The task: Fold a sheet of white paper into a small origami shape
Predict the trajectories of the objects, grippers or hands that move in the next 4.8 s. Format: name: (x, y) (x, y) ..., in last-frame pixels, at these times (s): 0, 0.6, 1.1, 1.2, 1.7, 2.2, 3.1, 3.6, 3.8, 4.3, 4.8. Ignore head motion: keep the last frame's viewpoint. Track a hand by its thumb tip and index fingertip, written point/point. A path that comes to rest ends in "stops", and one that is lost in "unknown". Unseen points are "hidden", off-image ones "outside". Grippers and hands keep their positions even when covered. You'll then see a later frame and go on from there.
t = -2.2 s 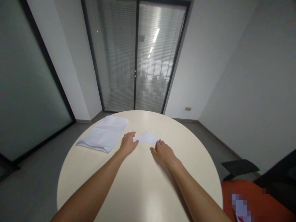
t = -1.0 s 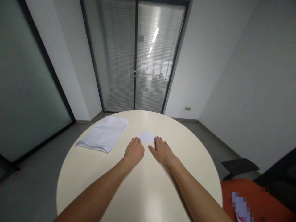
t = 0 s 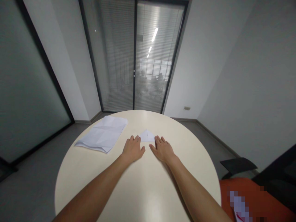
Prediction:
left hand: (144, 146)/(141, 139) (144, 146)/(139, 141) (144, 145)/(141, 138) (145, 146)/(141, 138) (145, 146)/(141, 140) (146, 145)/(142, 139) (146, 146)/(142, 139) (145, 145)/(141, 139) (144, 145)/(141, 139) (141, 143)/(141, 141) (140, 142)/(139, 142)
right hand: (151, 145)/(156, 137) (151, 145)/(157, 138) (152, 145)/(156, 137) (152, 145)/(156, 138) (151, 145)/(156, 138) (150, 145)/(157, 138) (150, 145)/(154, 137) (153, 145)/(155, 141) (157, 145)/(158, 143) (161, 143)/(159, 142) (161, 142)/(160, 143)

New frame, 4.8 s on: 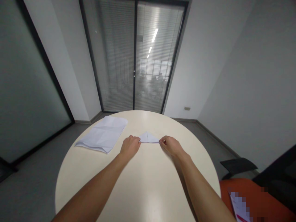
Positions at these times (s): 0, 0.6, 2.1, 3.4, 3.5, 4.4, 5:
small folded white origami paper: (148, 138) (149, 136) (146, 141) (146, 143) (146, 143) (148, 145) (148, 146)
left hand: (140, 142)/(140, 142) (140, 140)/(140, 140) (138, 138)/(138, 137) (145, 149)/(143, 139) (145, 150)/(144, 139) (147, 149)/(147, 151) (148, 152)/(149, 144)
right hand: (162, 142)/(160, 143) (161, 137)/(158, 137) (152, 139)/(147, 137) (150, 147)/(147, 141) (149, 148)/(146, 143) (150, 144)/(149, 139) (151, 147)/(147, 138)

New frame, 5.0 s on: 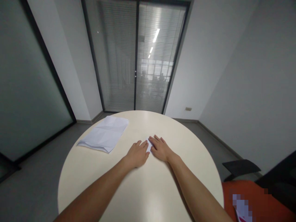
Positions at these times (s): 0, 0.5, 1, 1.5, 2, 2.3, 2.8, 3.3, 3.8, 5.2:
left hand: (149, 152)/(150, 145) (148, 152)/(150, 146) (147, 152)/(150, 147) (147, 152)/(151, 146) (146, 152)/(153, 145) (149, 150)/(152, 145) (145, 148)/(147, 143) (143, 146)/(146, 141) (143, 147)/(146, 142) (146, 148)/(147, 144)
right hand: (152, 147)/(148, 139) (150, 147)/(147, 139) (151, 147)/(149, 139) (153, 148)/(152, 139) (153, 146)/(152, 138) (156, 145)/(154, 139) (158, 143)/(156, 138) (156, 145)/(155, 138) (152, 150)/(154, 138) (153, 145)/(149, 141)

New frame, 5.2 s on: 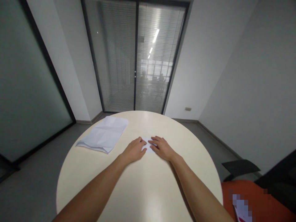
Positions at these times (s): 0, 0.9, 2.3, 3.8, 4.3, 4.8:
left hand: (146, 148)/(147, 144) (146, 148)/(146, 144) (146, 151)/(148, 148) (145, 147)/(147, 148) (144, 142)/(145, 142) (142, 142)/(143, 141)
right hand: (152, 146)/(149, 141) (150, 149)/(147, 144) (143, 158)/(147, 144) (152, 145)/(151, 148) (155, 143)/(154, 146) (154, 142)/(152, 142)

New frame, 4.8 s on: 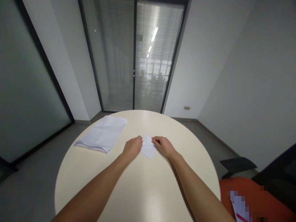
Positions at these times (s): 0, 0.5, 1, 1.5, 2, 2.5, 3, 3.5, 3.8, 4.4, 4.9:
small folded white origami paper: (148, 147) (148, 148) (148, 151) (150, 151) (150, 151) (149, 151) (151, 145) (151, 140) (149, 141) (145, 147) (147, 150)
left hand: (141, 141)/(142, 140) (141, 143)/(141, 142) (142, 144)/(147, 143) (145, 147)/(145, 145) (145, 148)/(147, 144) (144, 146)/(147, 140) (144, 140)/(146, 140) (143, 138)/(145, 139) (140, 141)/(143, 141) (140, 145)/(144, 142) (140, 147)/(147, 142)
right hand: (153, 141)/(151, 141) (152, 142)/(150, 144) (150, 144)/(146, 143) (157, 143)/(155, 143) (156, 143)/(157, 145) (154, 139)/(157, 143) (151, 142)/(152, 137) (154, 138)/(154, 137) (154, 142)/(151, 142) (149, 153)/(145, 149) (148, 150)/(146, 140)

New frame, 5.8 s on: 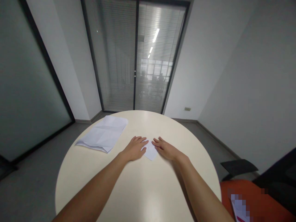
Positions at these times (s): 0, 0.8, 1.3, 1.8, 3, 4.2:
left hand: (145, 148)/(149, 142) (147, 148)/(147, 143) (147, 148)/(147, 144) (146, 146)/(147, 143) (146, 152)/(148, 148) (148, 158)/(148, 148)

